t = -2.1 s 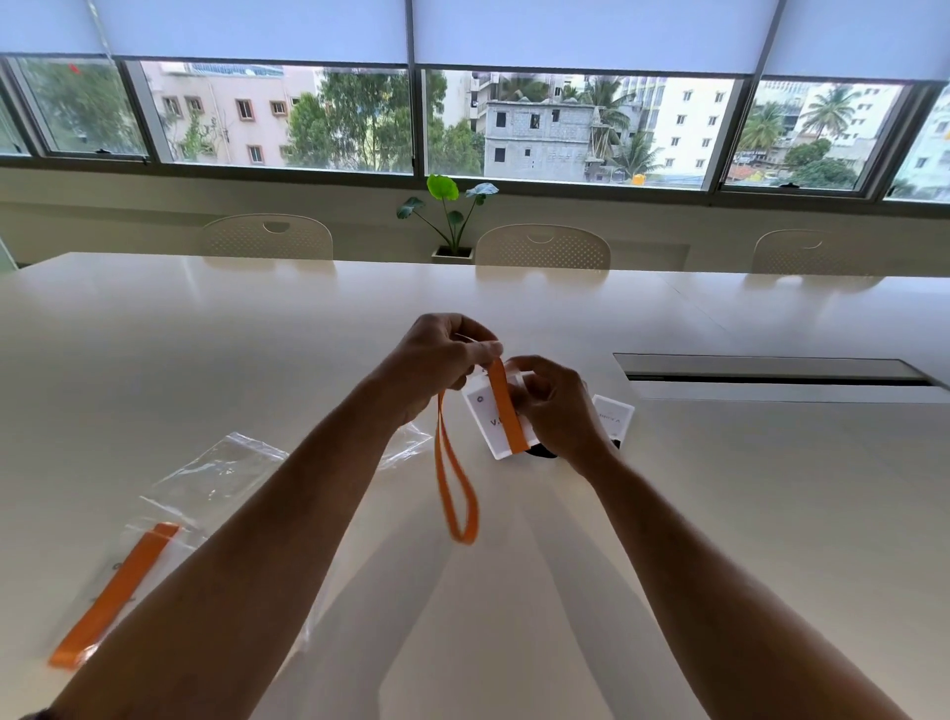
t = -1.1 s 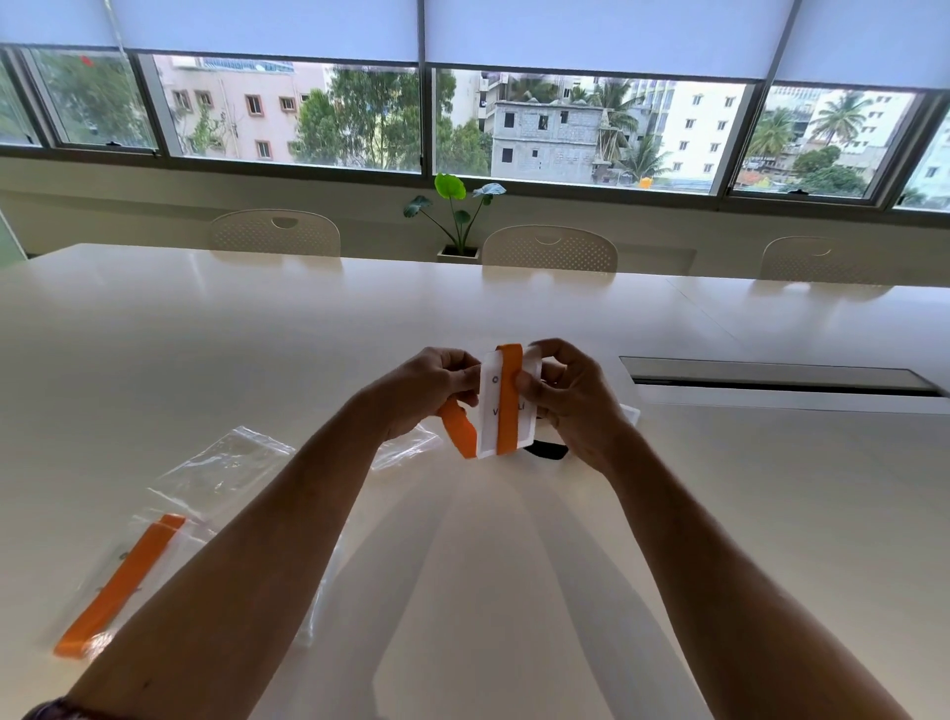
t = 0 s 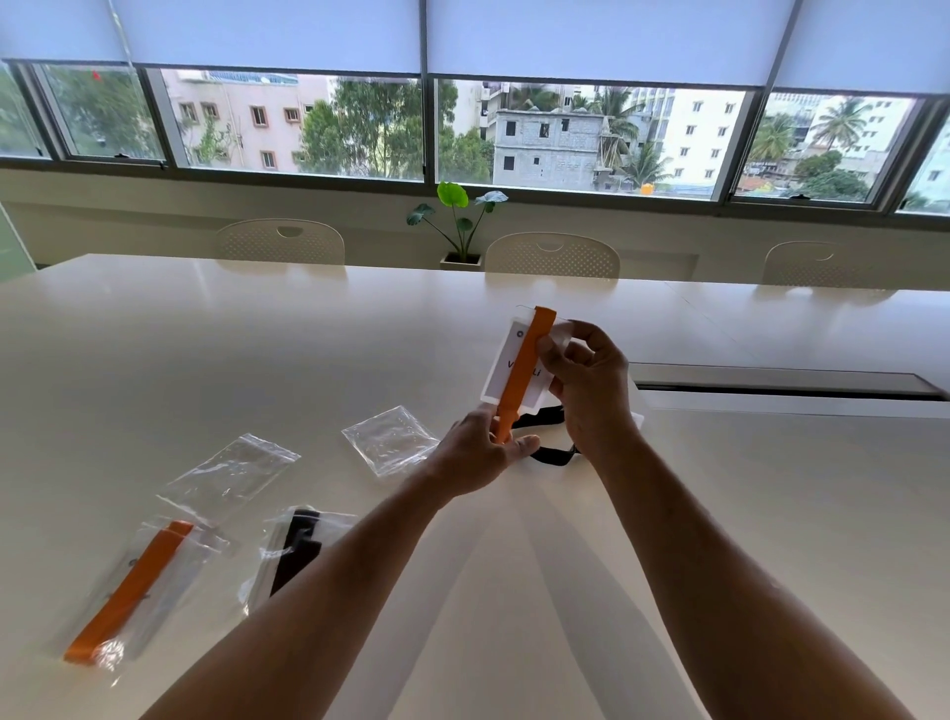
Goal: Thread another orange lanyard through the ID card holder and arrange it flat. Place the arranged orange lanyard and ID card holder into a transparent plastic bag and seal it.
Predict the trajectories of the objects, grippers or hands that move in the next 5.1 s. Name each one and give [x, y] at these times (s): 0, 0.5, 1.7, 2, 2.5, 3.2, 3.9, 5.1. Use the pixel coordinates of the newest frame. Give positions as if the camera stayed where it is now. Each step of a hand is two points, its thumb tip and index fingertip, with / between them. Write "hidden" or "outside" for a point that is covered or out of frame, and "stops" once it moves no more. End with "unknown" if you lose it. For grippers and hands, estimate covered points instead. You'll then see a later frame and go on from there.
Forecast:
ID card holder with orange lanyard: [522, 364] [532, 371] [507, 459] [503, 475] [496, 520] [497, 529] stops
transparent zip bag: [390, 441] [390, 441] [390, 441] [390, 441] [390, 441] [390, 441] [392, 434] [488, 421]
left hand: [538, 433]/[518, 415] [524, 433]/[536, 459] [500, 404]/[498, 431] [502, 414]/[493, 433] [499, 446]/[485, 459] [497, 465]/[480, 481] [414, 452]/[411, 454] [504, 433]/[490, 438]
right hand: [546, 340]/[552, 330] [551, 346]/[559, 334] [514, 421]/[512, 406] [503, 441]/[506, 422] [490, 485]/[489, 456] [516, 478]/[515, 461] [521, 478]/[520, 470] [504, 420]/[496, 430]

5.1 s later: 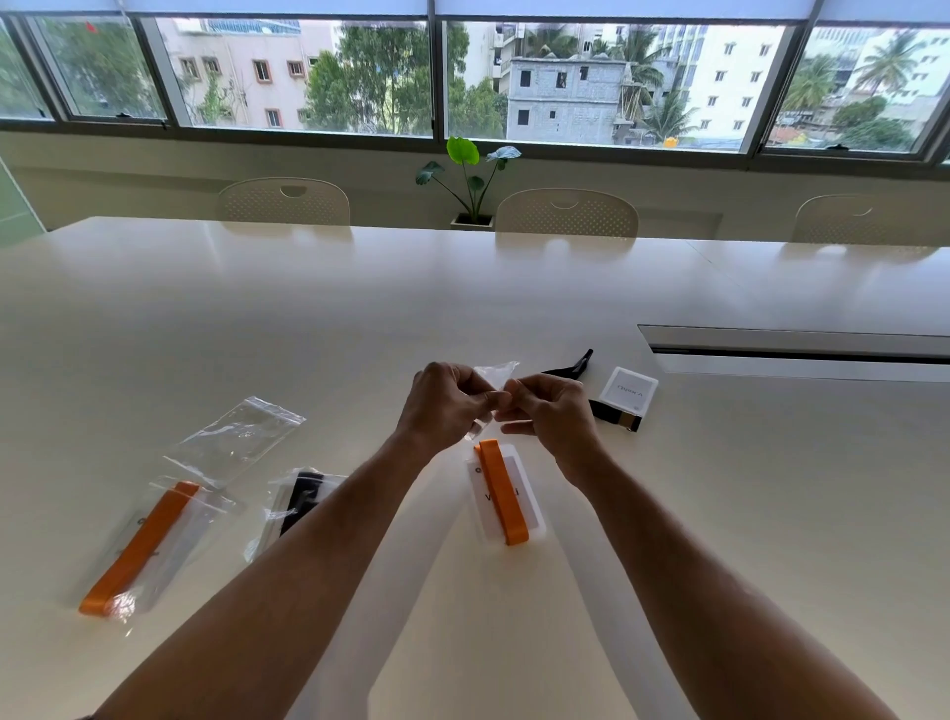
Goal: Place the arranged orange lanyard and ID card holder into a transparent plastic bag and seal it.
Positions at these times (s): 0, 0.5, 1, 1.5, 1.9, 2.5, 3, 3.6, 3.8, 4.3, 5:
ID card holder with orange lanyard: [503, 493] [503, 493] [503, 493] [503, 493] [503, 493] [503, 493] [503, 493] [503, 493] [502, 492] [500, 494] [517, 424]
transparent zip bag: [491, 383] [489, 382] [494, 374] [489, 372] [499, 374] [500, 385] [485, 397] [457, 390] [456, 392] stops
left hand: [511, 397]/[496, 401] [482, 382]/[476, 393] [491, 374]/[484, 374] [485, 369]/[477, 364] [497, 380]/[488, 377] [501, 439]/[507, 350] [497, 444]/[497, 359] [465, 422]/[461, 354] [465, 424]/[459, 356] [461, 426]/[453, 360] [469, 429]/[458, 358]
right hand: [511, 383]/[503, 393] [502, 387]/[501, 402] [506, 380]/[506, 388] [507, 383]/[514, 379] [501, 389]/[495, 379] [486, 413]/[507, 355] [477, 428]/[477, 384] [492, 442]/[505, 415] [485, 466]/[488, 438] [486, 469]/[481, 440] [523, 404]/[538, 383]

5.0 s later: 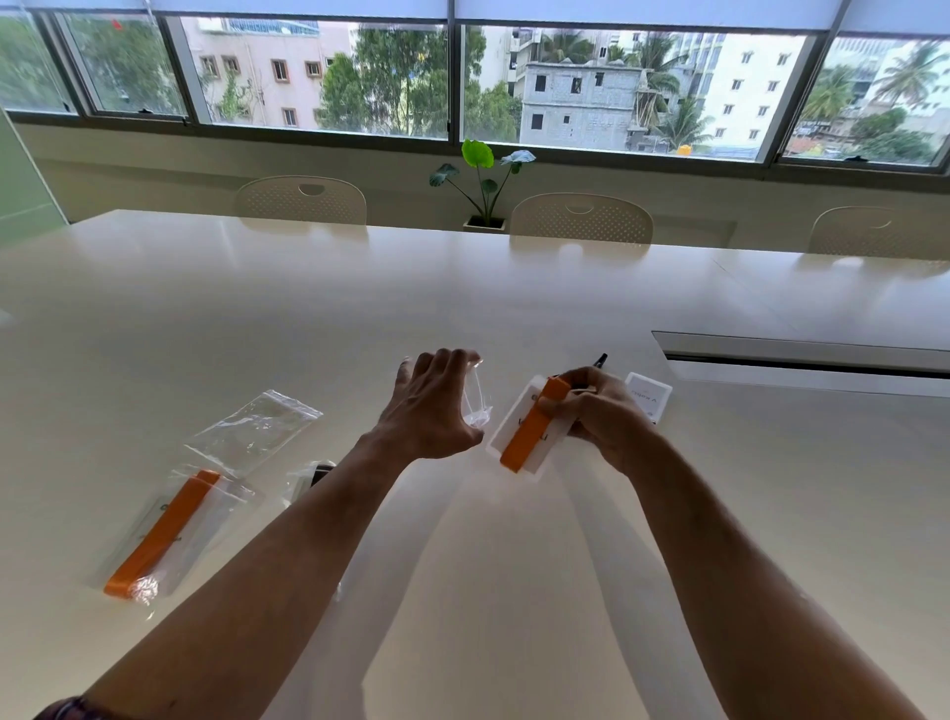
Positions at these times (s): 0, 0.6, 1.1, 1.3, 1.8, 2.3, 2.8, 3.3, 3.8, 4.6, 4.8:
ID card holder with orange lanyard: [534, 425] [526, 380] [507, 386] [503, 384] [502, 395] [468, 436] [472, 430] [500, 414] [506, 410] [525, 391] [515, 382]
transparent zip bag: [472, 396] [484, 399] [492, 393] [495, 393] [494, 389] [473, 431] [472, 425] [500, 411] [504, 408] [520, 390] [513, 380]
left hand: [485, 428]/[476, 358] [514, 432]/[483, 364] [527, 426]/[488, 363] [535, 421]/[493, 356] [538, 436]/[491, 343] [523, 395]/[484, 349] [508, 366]/[470, 346] [483, 352]/[479, 357] [481, 355]/[476, 362] [509, 390]/[499, 374] [498, 376]/[489, 364]
right hand: [539, 406]/[554, 385] [543, 362]/[573, 354] [497, 386]/[525, 385] [492, 389]/[512, 388] [495, 370]/[487, 392] [513, 376]/[494, 390] [495, 394]/[500, 377] [529, 375]/[533, 355] [540, 376]/[537, 369] [563, 355]/[553, 352] [544, 362]/[540, 365]

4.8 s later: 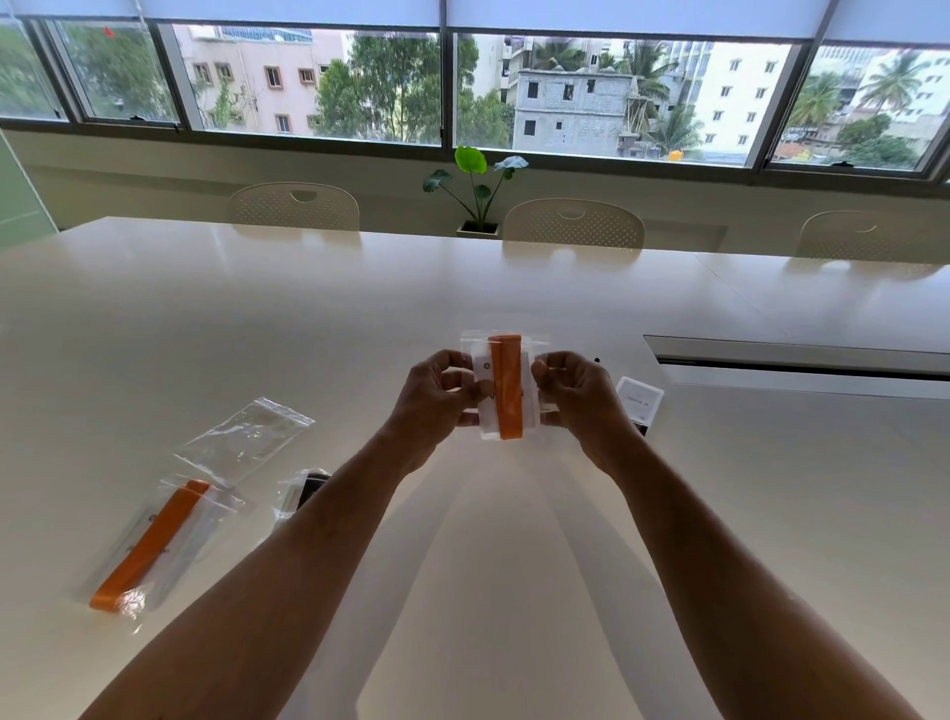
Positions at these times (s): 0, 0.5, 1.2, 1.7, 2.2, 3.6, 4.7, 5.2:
ID card holder with orange lanyard: [506, 387] [502, 378] [512, 393] [512, 396] [501, 400] [506, 416] [451, 462] [430, 476]
transparent zip bag: [505, 386] [502, 379] [513, 393] [510, 396] [501, 400] [505, 416] [449, 463] [431, 477]
left hand: [490, 382]/[480, 370] [485, 374]/[475, 361] [499, 384]/[489, 368] [470, 352]/[477, 358] [459, 346]/[463, 357] [471, 364]/[471, 375] [420, 407]/[421, 402] [373, 412]/[375, 404]
right hand: [536, 367]/[532, 370] [532, 408]/[530, 404] [552, 358]/[546, 358] [552, 352]/[546, 360] [541, 361]/[537, 368] [544, 376]/[536, 378] [484, 414]/[475, 426] [454, 426]/[460, 415]

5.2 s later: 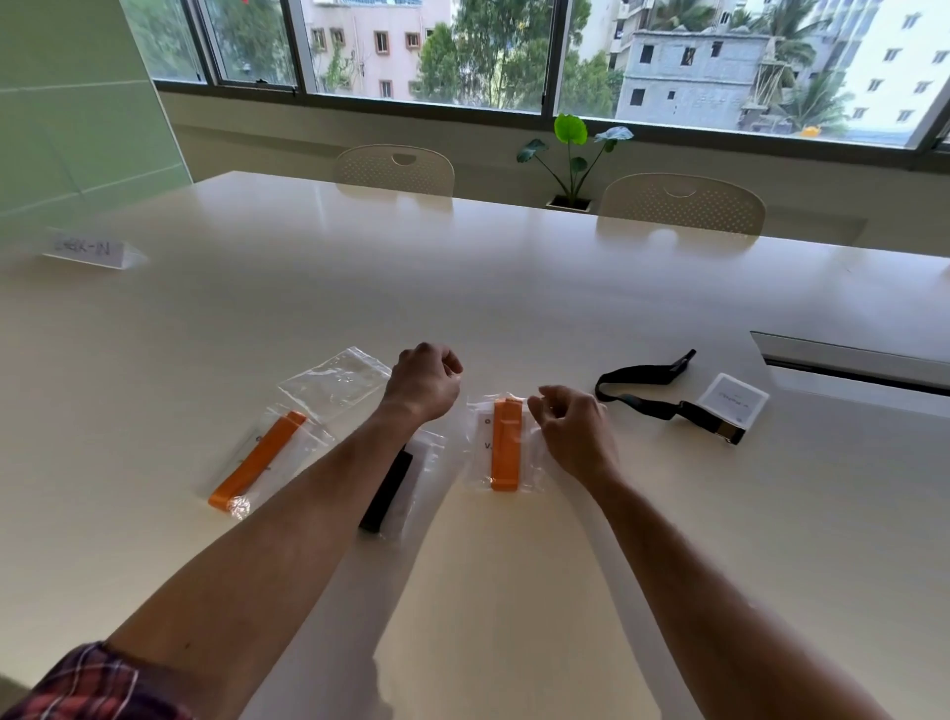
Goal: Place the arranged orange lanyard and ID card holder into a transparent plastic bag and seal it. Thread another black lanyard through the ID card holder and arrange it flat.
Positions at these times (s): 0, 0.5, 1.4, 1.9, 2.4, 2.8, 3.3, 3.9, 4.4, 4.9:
transparent zip bag: [335, 382] [330, 380] [473, 310] [606, 404] [618, 469] stops
ID card holder with black lanyard: [732, 404] [732, 404] [732, 404] [732, 404] [732, 404] [738, 399] [727, 389] [713, 365] [656, 367] [633, 348]
left hand: [456, 373]/[458, 366] [405, 378]/[406, 360] [457, 310]/[467, 295] [558, 351]/[581, 351] [586, 434]/[587, 426] [653, 472]/[621, 422] [652, 472]/[621, 418] [658, 472]/[621, 413] [616, 317]/[619, 356] [622, 350]/[608, 337]
right hand: [534, 398]/[540, 389] [571, 417]/[566, 421] [575, 408]/[572, 395] [660, 420]/[678, 388] [736, 412]/[746, 403] [714, 396]/[758, 412] [709, 405]/[749, 412] [721, 394]/[734, 392] [679, 379]/[687, 364] [676, 331]/[671, 335]

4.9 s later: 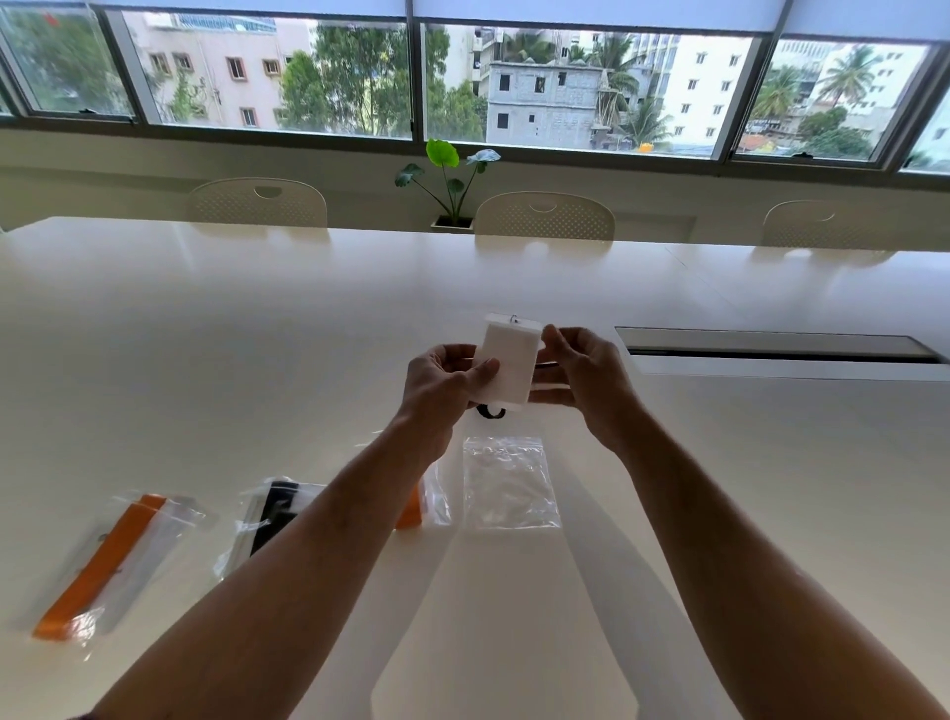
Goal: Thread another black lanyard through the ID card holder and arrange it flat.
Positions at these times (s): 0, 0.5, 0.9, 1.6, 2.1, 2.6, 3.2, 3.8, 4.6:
ID card holder with black lanyard: [506, 362] [510, 363] [527, 329] [552, 310] [524, 346] [514, 364] [525, 341] [541, 323] [547, 315]
left hand: [496, 366]/[483, 355] [485, 367]/[498, 328] [507, 369]/[519, 366] [532, 342]/[531, 347] [518, 306]/[521, 289] [503, 282]/[499, 282] [503, 332]/[517, 333] [517, 386]/[523, 357] [513, 387]/[522, 385]
right hand: [541, 341]/[538, 345] [523, 359]/[527, 349] [544, 329]/[549, 320] [561, 312]/[570, 305] [537, 338]/[535, 316] [524, 354]/[526, 339] [544, 336]/[541, 320] [560, 323]/[559, 310] [566, 319]/[570, 311]

